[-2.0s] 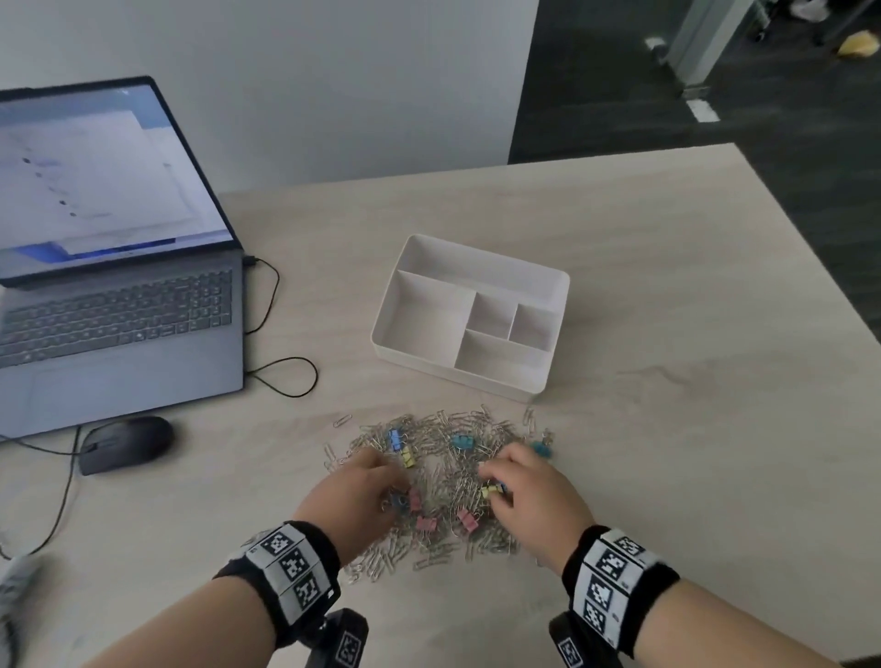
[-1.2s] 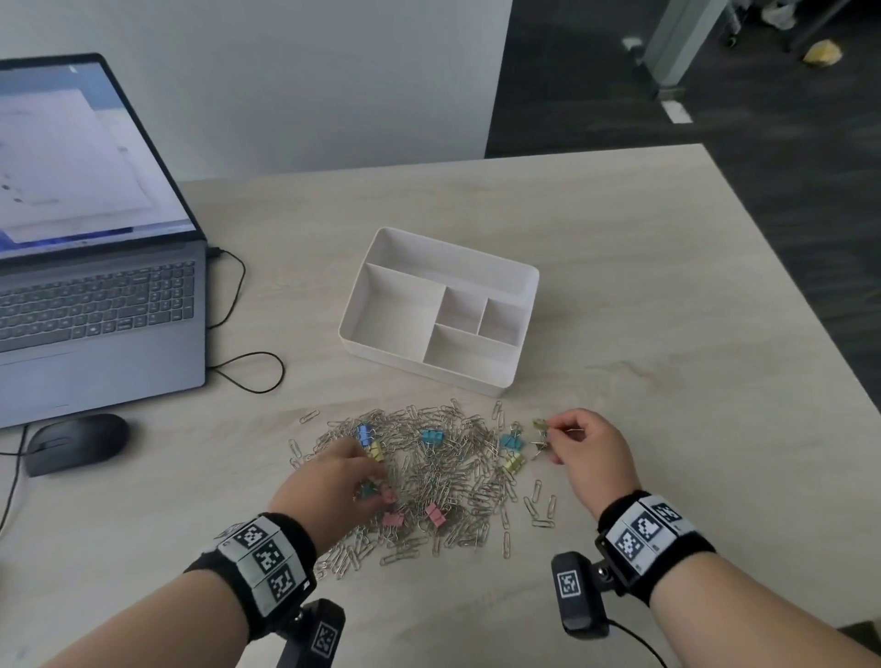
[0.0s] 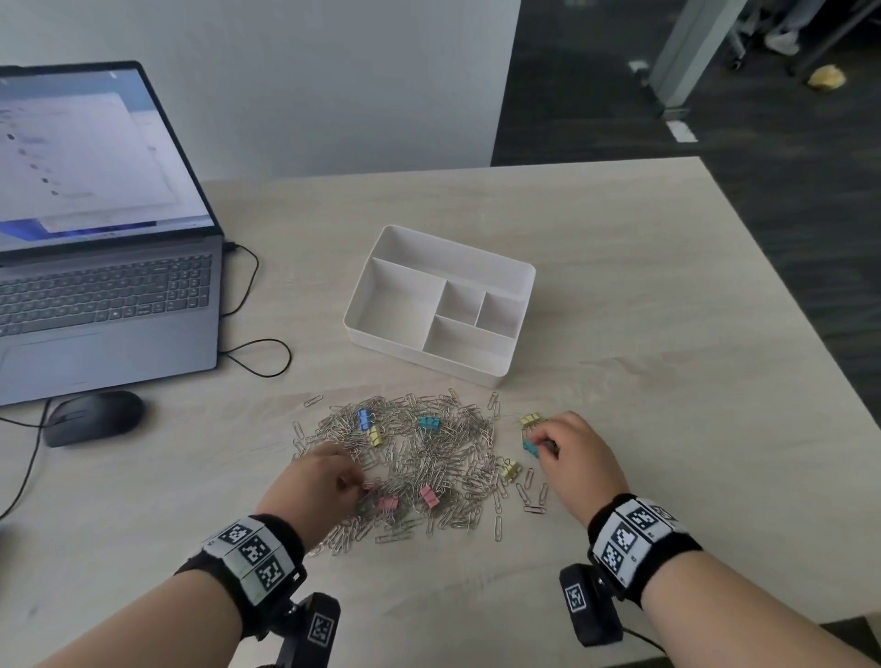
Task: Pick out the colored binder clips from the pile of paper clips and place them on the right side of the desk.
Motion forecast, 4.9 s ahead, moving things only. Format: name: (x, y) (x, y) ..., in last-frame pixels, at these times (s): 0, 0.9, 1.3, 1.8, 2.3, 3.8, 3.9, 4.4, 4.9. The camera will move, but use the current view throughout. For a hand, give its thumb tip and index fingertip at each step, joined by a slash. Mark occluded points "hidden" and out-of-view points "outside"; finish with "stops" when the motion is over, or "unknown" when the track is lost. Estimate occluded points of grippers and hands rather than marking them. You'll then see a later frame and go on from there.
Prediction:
dark blue binder clip: (363, 419) (363, 419) (363, 419) (363, 419) hidden (437, 446) (441, 447) (441, 451) (434, 457)
teal binder clip: (428, 421) (428, 421) (428, 421) (428, 421) (428, 421) (485, 446) (492, 445) hidden hidden
teal binder clip: (530, 446) (552, 444) stops
teal binder clip: hidden (404, 494) (398, 482) (475, 458) (546, 437) hidden hidden hidden hidden
pink binder clip: (369, 485) (406, 459) (444, 443) (477, 432) (531, 427) hidden hidden (531, 423) (531, 423)
yellow binder clip: (374, 437) (374, 437) (374, 437) (375, 436) (376, 436) (439, 421) (444, 421) (444, 427) (439, 432)
left hand: (355, 484)/(368, 488) (407, 473)/(402, 466) (396, 469)/(397, 458) (399, 445)/(402, 437) (392, 439)/(394, 401) (426, 429)/(425, 428) (432, 429)/(428, 428) (431, 434)/(429, 434) (424, 439)/(423, 438)
right hand: (541, 445)/(528, 443) (407, 484)/(406, 459) (443, 457)/(441, 447) (472, 434)/(476, 436) (529, 437)/(528, 421) (492, 455)/(497, 445) (500, 458)/(504, 450) (487, 460)/(478, 461) (493, 463)/(484, 464)

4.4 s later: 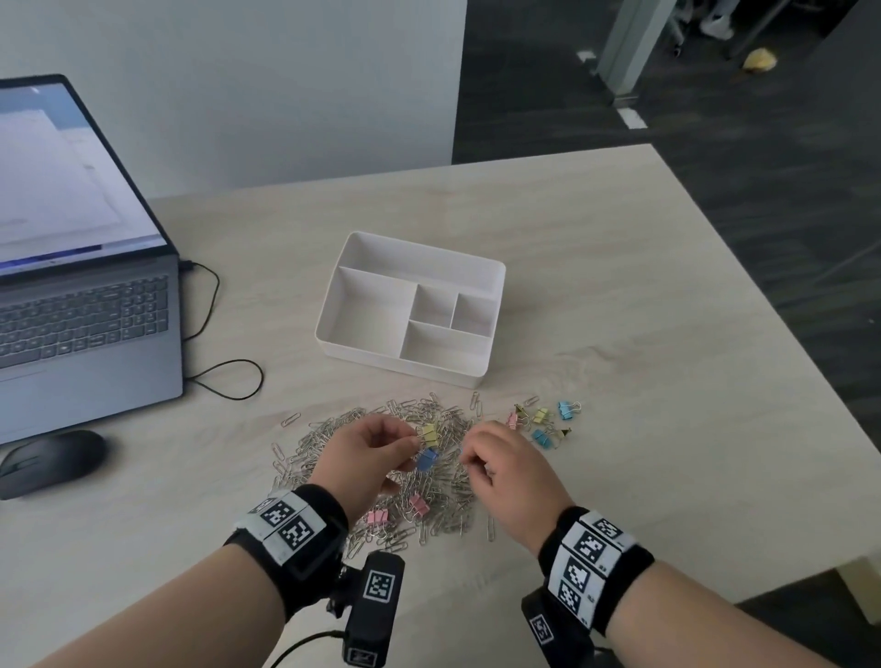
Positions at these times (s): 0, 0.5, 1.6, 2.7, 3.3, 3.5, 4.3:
dark blue binder clip: (427, 459) (419, 466) (419, 470) (439, 505) (471, 473) (508, 458) hidden
teal binder clip: hidden hidden hidden (465, 453) hidden hidden (507, 448)
yellow binder clip: (428, 434) (423, 439) (426, 443) (451, 483) (475, 445) (506, 431) hidden
left hand: (415, 442)/(413, 442) (409, 448)/(408, 447) (412, 453)/(411, 451) (439, 475)/(457, 462) (463, 454)/(462, 450) (497, 445)/(495, 439) (499, 461)/(500, 454)
right hand: (474, 462)/(465, 464) (480, 464)/(471, 467) (466, 460)/(478, 468) (467, 456)/(452, 441) (482, 477)/(474, 432) (516, 474)/(513, 460) (511, 453)/(503, 444)

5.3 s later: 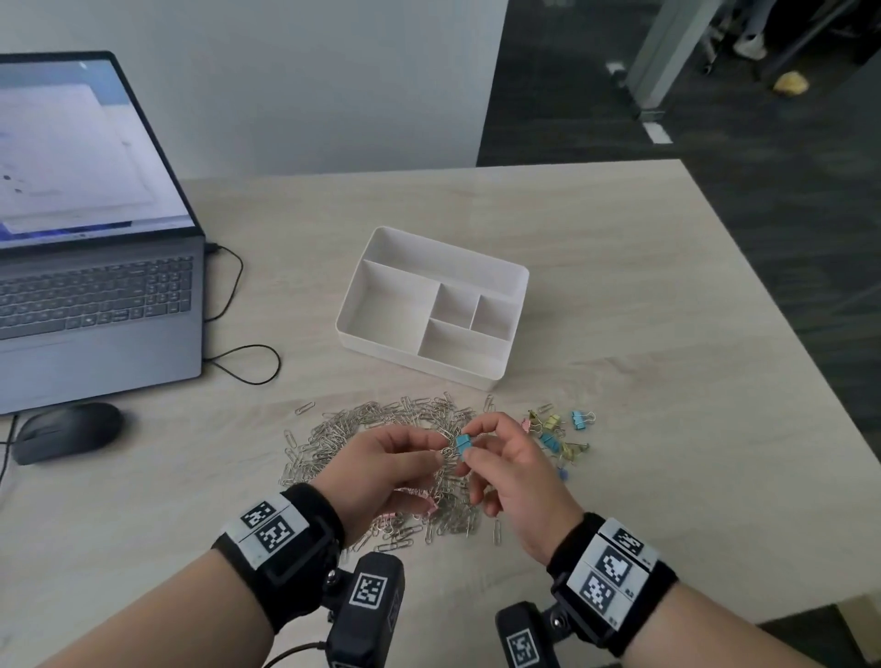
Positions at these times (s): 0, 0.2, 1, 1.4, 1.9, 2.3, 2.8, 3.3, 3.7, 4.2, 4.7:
teal binder clip: (463, 442) (462, 439) (472, 431) (481, 434) (517, 434) (577, 424) hidden hidden hidden hidden hidden
left hand: (443, 461)/(448, 449) (445, 466)/(449, 454) (441, 452)/(438, 446) (427, 459)/(442, 453) (408, 453)/(417, 451) (432, 484)/(441, 469) (436, 498)/(444, 483) (446, 470)/(451, 467) (446, 472)/(450, 473) (431, 472)/(437, 476) (433, 491)/(441, 472)
right hand: (466, 451)/(463, 440) (467, 447)/(462, 435) (470, 445)/(474, 430) (480, 448)/(482, 435) (522, 440)/(514, 430) (575, 425)/(572, 416) (548, 447)/(541, 437) (552, 441)/(553, 440) (602, 441)/(600, 438) (514, 470)/(497, 459) (514, 471)/(489, 443)

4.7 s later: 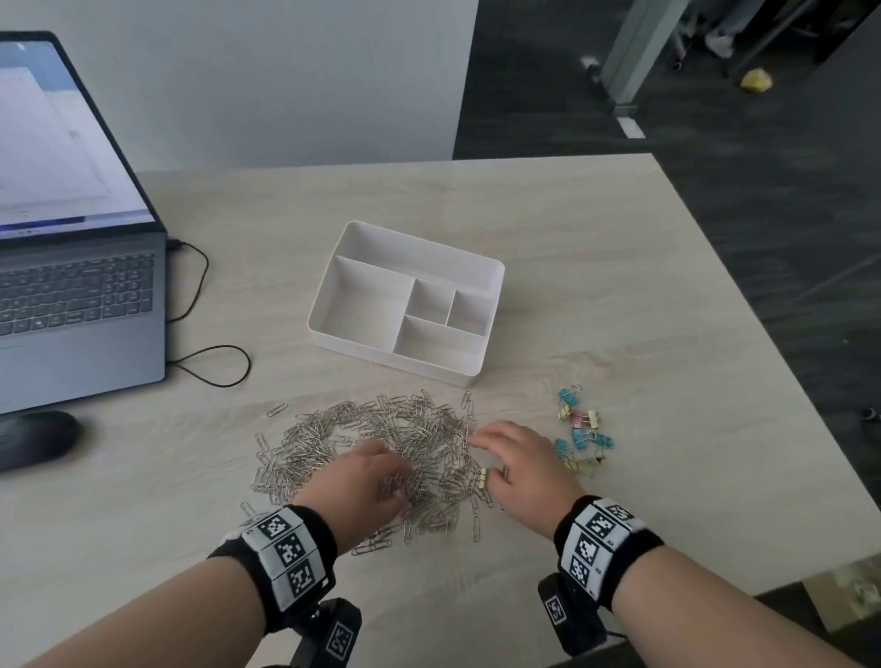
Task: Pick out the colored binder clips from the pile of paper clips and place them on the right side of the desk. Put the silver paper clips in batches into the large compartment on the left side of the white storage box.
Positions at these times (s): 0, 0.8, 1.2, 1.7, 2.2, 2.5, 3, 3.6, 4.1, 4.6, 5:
pink binder clip: hidden (393, 484) (423, 469) (533, 408) (520, 409) stops
pink binder clip: hidden hidden hidden hidden hidden (423, 481) (462, 456) (524, 427) stops
yellow binder clip: (483, 478) (532, 436) (540, 427) stops
pile of silver paper clips: (383, 457) (383, 457) (383, 457) (383, 457) (383, 457) (383, 457) (383, 457) (383, 457) (382, 474) (374, 471) (357, 471)
left hand: (411, 492)/(419, 472) (384, 482)/(389, 485) (402, 482)/(414, 477) (376, 527)/(377, 508) (397, 500)/(403, 491) (417, 482)/(422, 474) (406, 465)/(414, 468) (319, 442)/(327, 437) (338, 496)/(331, 428) (345, 520)/(350, 436) (341, 472)/(340, 462)
right hand: (493, 468)/(467, 440) (522, 439)/(520, 431) (416, 483)/(421, 462) (532, 415)/(531, 404) (418, 501)/(412, 469) (433, 488)/(438, 492) (464, 457)/(465, 482) (510, 471)/(525, 468) (436, 483)/(436, 445) (411, 505)/(408, 429) (403, 480)/(394, 467)

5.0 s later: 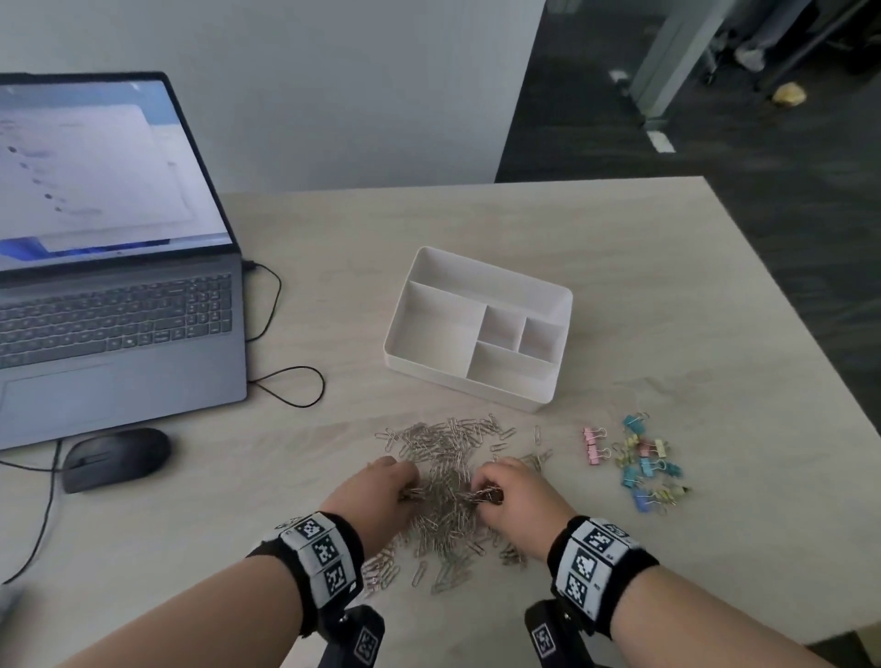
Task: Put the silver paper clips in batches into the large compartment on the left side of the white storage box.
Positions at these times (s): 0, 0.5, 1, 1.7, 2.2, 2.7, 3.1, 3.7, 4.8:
pile of silver paper clips: (445, 499) (435, 499) (435, 499) (435, 499) (441, 496) (446, 504) (437, 518) (437, 526) (437, 526)
handful of silver paper clips: (410, 492) (415, 395) (446, 356) (437, 349) (430, 345) (430, 345) (430, 345) (430, 345) hidden
handful of silver paper clips: (485, 493) (487, 459) (488, 450) (420, 337) hidden hidden hidden hidden hidden
handful of silver paper clips: hidden hidden hidden hidden hidden hidden (413, 492) (416, 364) hidden
handful of silver paper clips: hidden hidden hidden hidden hidden hidden (468, 496) (486, 478) (422, 326)
left hand: (421, 497)/(418, 486) (427, 402)/(425, 402) (450, 346)/(448, 337) (347, 450)/(351, 427) (413, 530)/(397, 415) (441, 538)/(443, 465) (408, 497)/(423, 488) (429, 374)/(434, 364) (340, 435)/(341, 434)
right hand: (480, 506)/(471, 493) (471, 474)/(466, 462) (468, 465)/(467, 452) (418, 344)/(408, 334) (461, 500)/(484, 419) (451, 535)/(449, 477) (456, 504)/(453, 486) (467, 480)/(469, 469) (412, 318)/(416, 314)

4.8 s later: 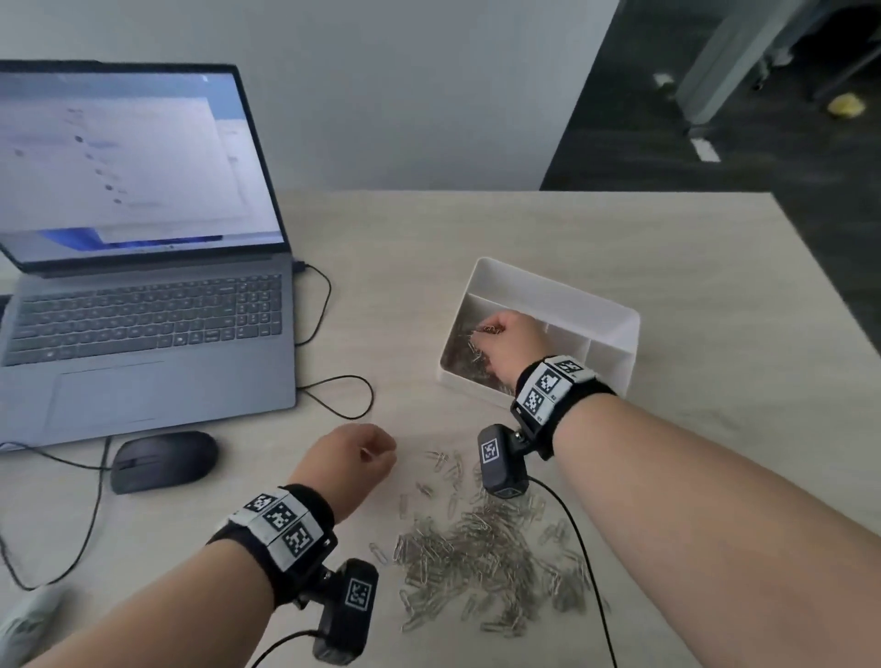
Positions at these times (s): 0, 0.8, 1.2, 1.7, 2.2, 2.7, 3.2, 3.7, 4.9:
handful of silver paper clips: hidden hidden hidden hidden hidden (523, 506) (508, 342) hidden hidden
handful of silver paper clips: hidden hidden hidden hidden hidden (444, 494) (420, 478) (451, 399) hidden
left hand: (392, 453)/(395, 453) (462, 498)/(456, 442) (461, 513)/(447, 441) (439, 616)/(450, 477) (469, 538)/(478, 494) (447, 505)/(454, 503) (423, 490)/(435, 490) (458, 408)/(461, 409) (458, 462)/(461, 404)
right hand: (471, 333)/(474, 328) (585, 500)/(605, 455) (517, 526)/(515, 471) (482, 604)/(478, 485) (493, 547)/(479, 512) (514, 520)/(514, 514) (496, 352)/(495, 345) (534, 374)/(521, 371) (525, 511)/(525, 451)

